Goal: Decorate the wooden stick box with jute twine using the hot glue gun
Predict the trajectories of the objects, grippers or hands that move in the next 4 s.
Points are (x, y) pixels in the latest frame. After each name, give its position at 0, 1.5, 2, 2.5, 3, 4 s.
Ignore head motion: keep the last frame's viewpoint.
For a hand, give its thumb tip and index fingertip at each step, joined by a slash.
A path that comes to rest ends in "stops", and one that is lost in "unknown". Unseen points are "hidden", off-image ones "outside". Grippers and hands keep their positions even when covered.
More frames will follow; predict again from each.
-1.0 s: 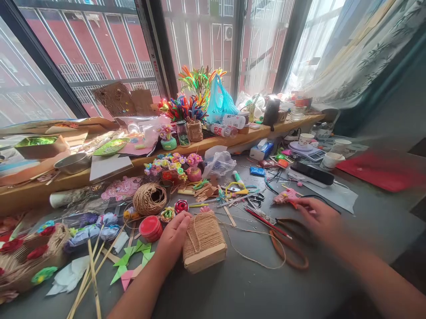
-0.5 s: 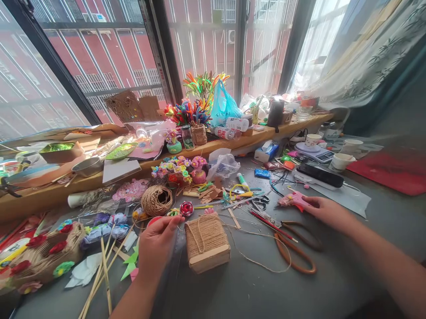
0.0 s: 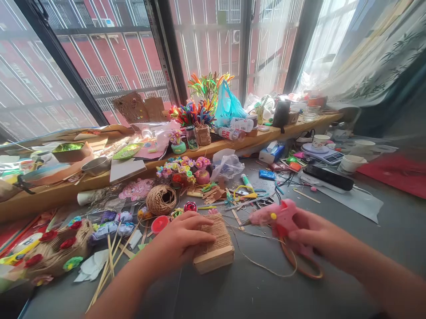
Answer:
pink hot glue gun: (280, 216) (242, 239) (242, 239) (242, 240) (254, 236) (276, 227)
left hand: (201, 239)/(217, 244) (199, 240)/(204, 249) (200, 241)/(206, 249) (208, 271)/(204, 250) (203, 261)/(207, 257) (203, 268)/(207, 254)
right hand: (279, 232)/(268, 223) (238, 249)/(242, 254) (239, 249)/(240, 254) (239, 252)/(235, 251) (251, 248)/(249, 250) (260, 233)/(253, 232)

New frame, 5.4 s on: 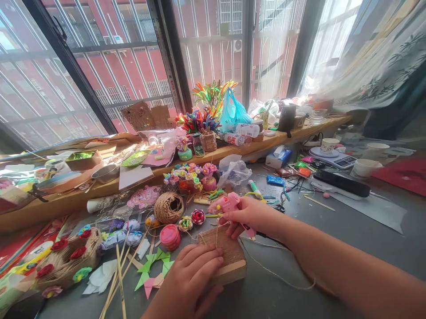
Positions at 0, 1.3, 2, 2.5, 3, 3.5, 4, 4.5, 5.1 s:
twine-wrapped wooden stick box: (225, 253) (222, 256) (223, 262) (228, 260) (227, 261) (229, 260) (230, 260) (229, 260) (226, 261)
pink hot glue gun: (228, 206) (305, 218) stops
loose jute twine strand: (266, 269) (269, 275) (262, 282) (259, 277) (262, 269) (265, 270) (265, 269) (234, 243) (228, 242)
left hand: (215, 283)/(224, 266) (175, 242)/(180, 261) (216, 261)/(210, 229) (219, 268)/(213, 231) (214, 266)/(215, 238) (214, 266)/(221, 237) (214, 266)/(225, 235) (215, 266)/(225, 240) (214, 233)/(221, 233)
right hand: (218, 220)/(222, 219) (301, 221)/(313, 219) (222, 265)/(220, 253) (223, 244)/(219, 246) (215, 234)/(213, 231) (221, 228)/(215, 224) (222, 227)/(217, 226) (238, 244)/(232, 252) (236, 250)/(227, 255)

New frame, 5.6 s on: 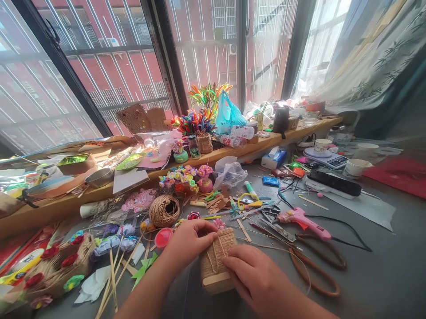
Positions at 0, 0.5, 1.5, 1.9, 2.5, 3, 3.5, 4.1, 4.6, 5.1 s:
twine-wrapped wooden stick box: (218, 262) (218, 265) (222, 266) (223, 269) (224, 272) (224, 265) (226, 266) stops
loose jute twine strand: (220, 248) (217, 237) (211, 246) (215, 250) (217, 251) (226, 257) (229, 262) (227, 265) (226, 263) (217, 270)
left hand: (217, 237)/(219, 236) (218, 236)/(219, 236) (219, 240)/(214, 240) (221, 241)/(216, 238) (222, 243)/(215, 237) (221, 242)/(216, 238) (223, 243)/(218, 238) (219, 245)/(217, 240) (199, 234)/(200, 240) (235, 311)/(200, 251)
right hand: (235, 268)/(221, 270) (224, 254)/(217, 244) (222, 233)/(220, 237) (219, 232)/(217, 236) (226, 244)/(222, 246) (246, 277)/(234, 284) (253, 282)/(236, 284) (252, 283)/(240, 286) (251, 282)/(239, 284) (237, 277)/(231, 243)

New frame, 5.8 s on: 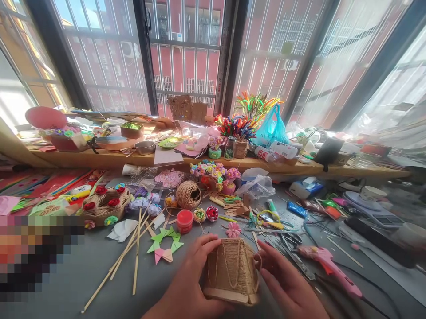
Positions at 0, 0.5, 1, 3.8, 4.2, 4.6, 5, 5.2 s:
twine-wrapped wooden stick box: (231, 270) (227, 273) (227, 279) (247, 291) (248, 290) (247, 293) stops
pink hot glue gun: (328, 262) (328, 262) (328, 262) (293, 259) (294, 263) (292, 264) (294, 266) (295, 267)
loose jute twine strand: (256, 261) (252, 266) (244, 263) (262, 302) stops
left hand: (228, 312)/(221, 243) (214, 305)/(213, 245) (212, 311)/(209, 251) (246, 312)/(229, 251) (244, 308)/(230, 248) (239, 316)/(226, 251) (237, 315)/(225, 251) (239, 318)/(226, 251)
right hand: (264, 272)/(257, 247) (248, 256)/(248, 260) (242, 251)/(240, 257) (285, 270)/(277, 267) (284, 274)/(272, 264) (282, 274)/(270, 263) (283, 276)/(270, 263) (284, 277)/(272, 266)

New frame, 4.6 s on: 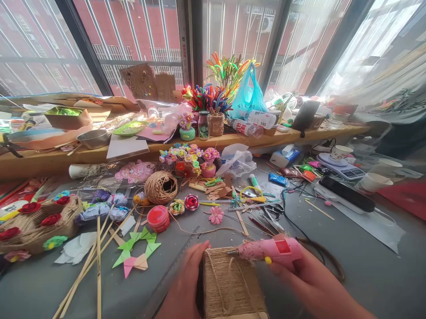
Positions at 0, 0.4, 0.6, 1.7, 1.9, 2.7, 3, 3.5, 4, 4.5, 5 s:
twine-wrapped wooden stick box: (232, 284) (232, 285) (233, 284) (232, 282) (231, 281) (231, 283) (228, 286) (230, 292) (237, 298) stops
pink hot glue gun: (276, 251) (277, 253) (278, 253) (317, 223) (313, 222) (298, 220) (307, 223) stops
loose jute twine strand: (247, 288) (247, 288) (247, 288) (247, 288) (247, 288) (247, 288) (231, 268) (229, 284) outside outside (263, 318)
left hand: (226, 311)/(207, 245) (223, 309)/(206, 245) (225, 313)/(207, 245) (229, 314)/(205, 244) (229, 314)/(204, 241) outside/(204, 241) outside/(205, 243) outside/(201, 244) (219, 299)/(213, 247) (219, 298)/(212, 245) (215, 303)/(214, 248)
right hand: (266, 261)/(253, 249) (266, 263)/(254, 249) (268, 263)/(255, 251) (308, 225)/(309, 236) unknown

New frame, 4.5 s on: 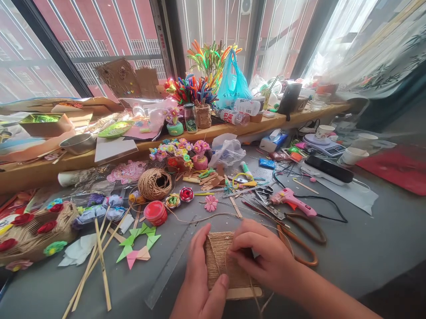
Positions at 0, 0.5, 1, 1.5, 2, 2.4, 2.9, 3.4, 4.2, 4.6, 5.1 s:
twine-wrapped wooden stick box: (231, 269) (231, 269) (232, 274) (233, 271) (233, 271) (233, 270) (232, 269) (229, 268) (229, 267) (225, 259) (228, 240)
loose jute twine strand: (254, 291) (255, 283) (224, 242) (224, 238) (223, 238) (225, 238) (224, 237) (223, 239) (224, 240) (222, 239) (227, 233)
left hand: (215, 273)/(206, 230) (212, 278)/(207, 232) (213, 274)/(223, 247) (213, 272)/(224, 243) (214, 273)/(224, 244) (213, 273)/(223, 244) (214, 272)/(224, 244) (214, 273)/(222, 245) (220, 285)/(223, 247) (227, 278)/(209, 235) (222, 267)/(226, 245)
right hand: (234, 249)/(231, 256) (235, 240)/(228, 245) (233, 238)/(222, 244) (233, 236)/(230, 244) (231, 233)/(228, 242) (238, 242)/(228, 246) (238, 244)/(226, 247) (237, 248)/(226, 254) (240, 251)/(228, 251) (244, 257)/(232, 243) (249, 261)/(234, 255)

